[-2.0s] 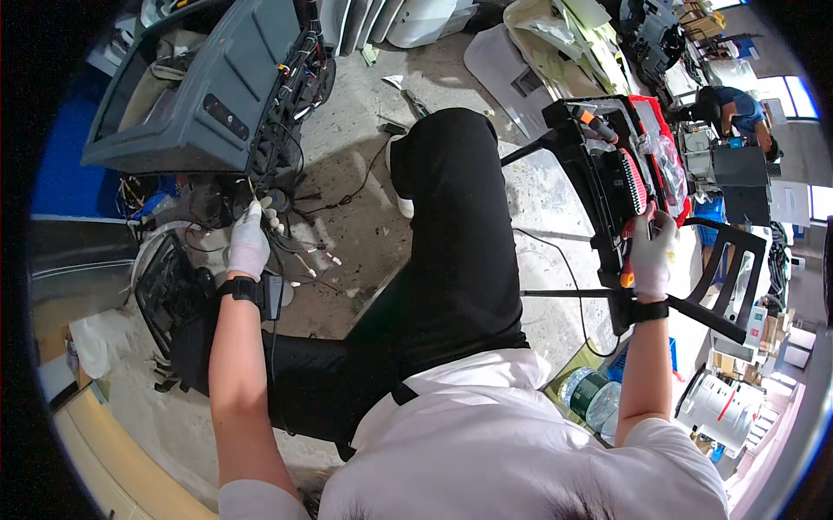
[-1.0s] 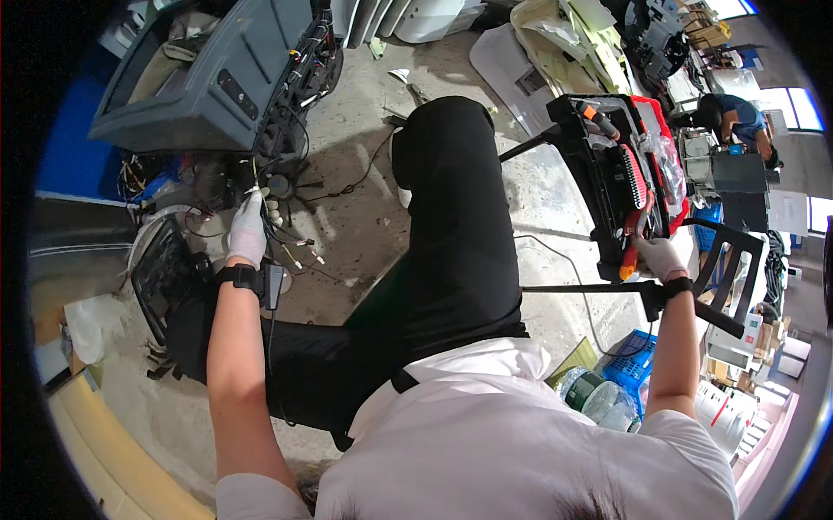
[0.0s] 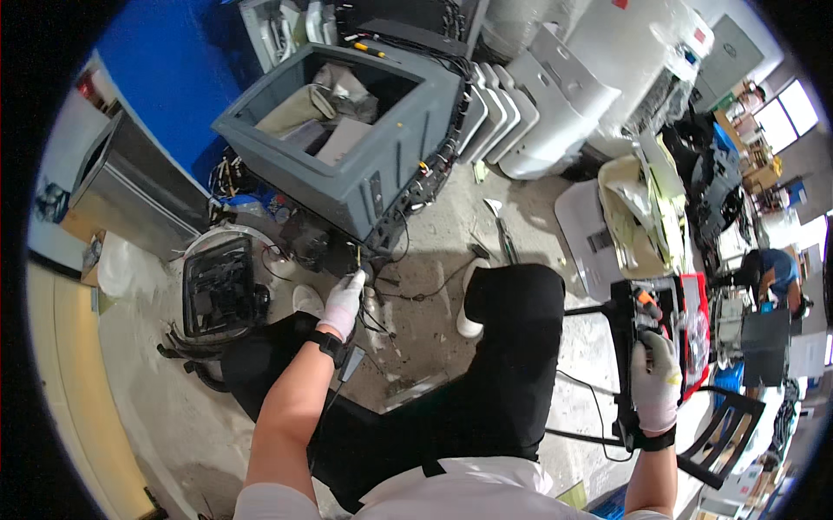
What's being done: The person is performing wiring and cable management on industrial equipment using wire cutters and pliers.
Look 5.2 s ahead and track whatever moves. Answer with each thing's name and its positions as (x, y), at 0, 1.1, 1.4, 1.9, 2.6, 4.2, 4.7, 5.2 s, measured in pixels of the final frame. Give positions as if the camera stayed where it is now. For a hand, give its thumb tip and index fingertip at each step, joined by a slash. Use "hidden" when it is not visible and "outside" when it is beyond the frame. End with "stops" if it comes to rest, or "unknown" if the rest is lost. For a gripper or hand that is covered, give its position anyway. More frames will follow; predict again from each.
green-handled metal snips: (506, 240) (506, 240) (506, 240) (530, 253) (493, 193) (379, 262) (374, 278) (374, 277)
wire bundle with white connectors: (366, 302) (367, 295) (378, 290) (397, 280) (375, 292) (363, 282) (355, 263) (355, 263)
left hand: (361, 274)/(369, 277) (364, 291)/(370, 299) (375, 303)/(370, 311) (401, 295)/(396, 304) (374, 286)/(382, 284) (373, 284)/(373, 271) (397, 307)/(381, 290) (394, 302)/(393, 295)
right hand: (643, 349)/(647, 338) (496, 216)/(489, 211) (511, 260)/(524, 255) (543, 281)/(546, 281) (544, 267)/(517, 243) (419, 281)/(407, 289) (409, 283)/(410, 304) (413, 268)/(422, 297)

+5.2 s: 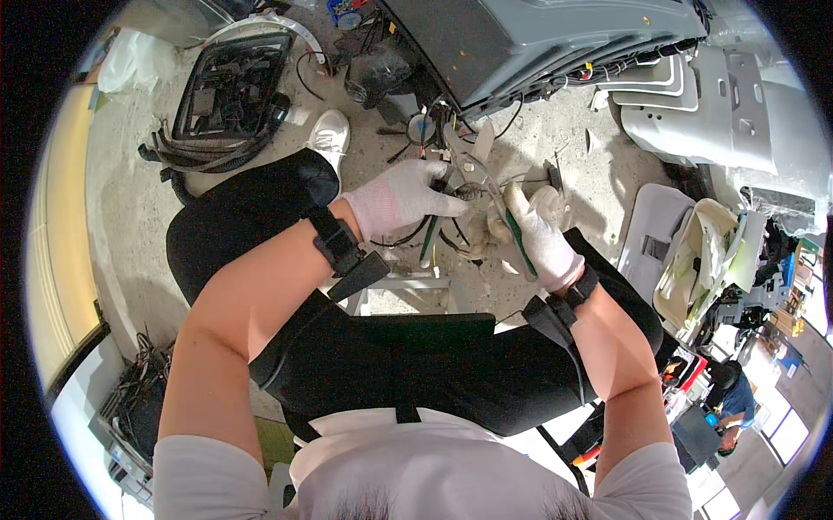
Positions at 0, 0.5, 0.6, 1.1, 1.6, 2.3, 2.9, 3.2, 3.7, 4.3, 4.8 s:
green-handled metal snips: (471, 185) (469, 184) (474, 182) (493, 188) (488, 190) (465, 215) (455, 210) (453, 206) (450, 204) (445, 193) (445, 188)
wire bundle with white connectors: (440, 140) (440, 140) (440, 140) (440, 140) (440, 140) (426, 162) (421, 160) (416, 144) (416, 142) (411, 141) (410, 137)
left hand: (460, 209)/(457, 192) (464, 209)/(459, 195) (467, 209)/(459, 195) (477, 211)/(466, 198) (480, 209)/(469, 193) (421, 154)/(431, 159) (410, 148)/(424, 149) (408, 152)/(403, 144) (410, 150)/(402, 136) (402, 150)/(400, 137) (396, 149)/(399, 134)
right hand: (512, 185)/(500, 227) (505, 187)/(495, 235) (502, 186)/(492, 234) (518, 193)/(446, 206) (473, 227)/(440, 222) (458, 247)/(437, 254) (452, 242)/(445, 256) (453, 238)/(445, 255) (447, 228)/(433, 245) (453, 209)/(434, 222) (450, 201)/(433, 214)

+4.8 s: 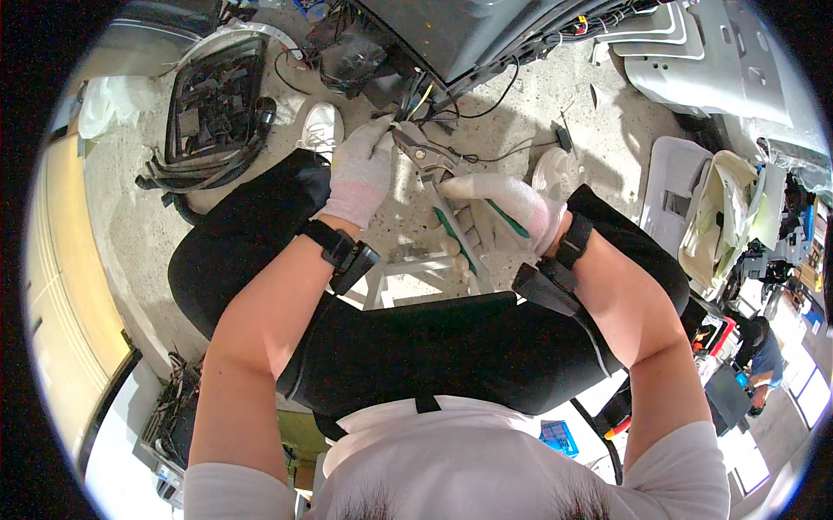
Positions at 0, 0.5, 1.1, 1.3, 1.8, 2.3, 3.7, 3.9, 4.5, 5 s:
green-handled metal snips: (440, 175) (430, 163) (425, 169) (429, 185) (474, 189) (476, 194) (513, 219) (522, 224) (473, 206) (472, 210)
wire bundle with white connectors: (396, 125) (391, 124) (386, 123) (386, 123) (385, 126) (393, 138) (409, 126) (417, 116) (408, 123) (414, 122)
left hand: (387, 137)/(388, 121) (385, 134)/(383, 117) (379, 131)/(379, 117) (383, 127)/(381, 121) (407, 130)/(385, 125) (379, 127)/(388, 129) (453, 146)/(461, 154) (459, 147)/(466, 146) (438, 157)/(438, 161) (442, 162)/(442, 168)
right hand: (449, 188)/(433, 204) (450, 174)/(435, 192) (443, 179)/(433, 206) (443, 201)/(428, 224) (473, 204)/(465, 224) (472, 223)/(484, 248) (497, 242)/(492, 244) (504, 247)/(503, 244) (465, 229)/(477, 210) (478, 206)/(478, 189)

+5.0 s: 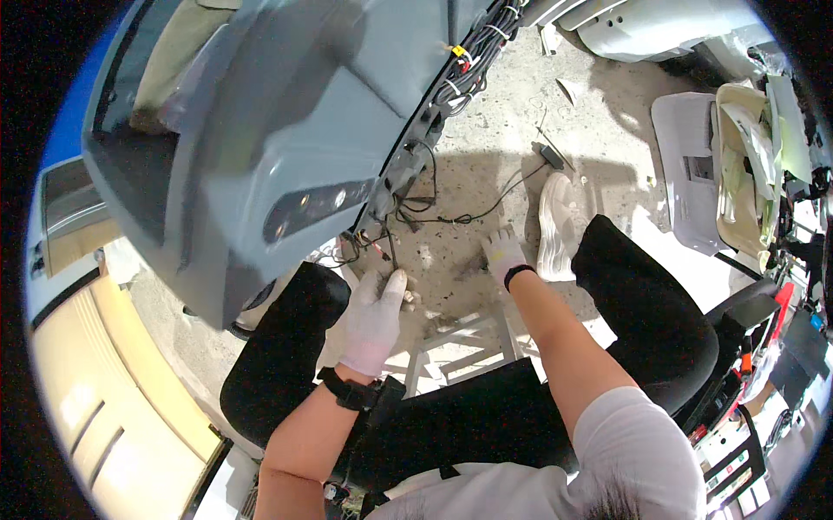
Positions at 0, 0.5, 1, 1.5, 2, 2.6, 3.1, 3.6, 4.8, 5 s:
wire bundle with white connectors: (364, 244) (361, 225) stops
long black cable with end module: (462, 218) (439, 214) (551, 193) (432, 302) (498, 289) (439, 389) (298, 338) (331, 363) (342, 398) (325, 391)
left hand: (401, 278)/(406, 279) (402, 270)/(407, 264) (419, 250)/(424, 239) (440, 282)/(458, 274) (499, 323)/(479, 315) (415, 419)/(439, 416) (115, 372)/(126, 382) (281, 333)/(283, 319) (435, 402)/(465, 395) (453, 389)/(456, 373)
right hand: (491, 259)/(487, 241) (435, 142)/(439, 152) (597, 228)/(598, 237) (449, 387)/(467, 369) (482, 204)/(480, 214) (436, 329)/(420, 319) (460, 292)/(462, 273) (393, 363)/(391, 339) (373, 354)/(416, 333) (365, 402)/(385, 380)

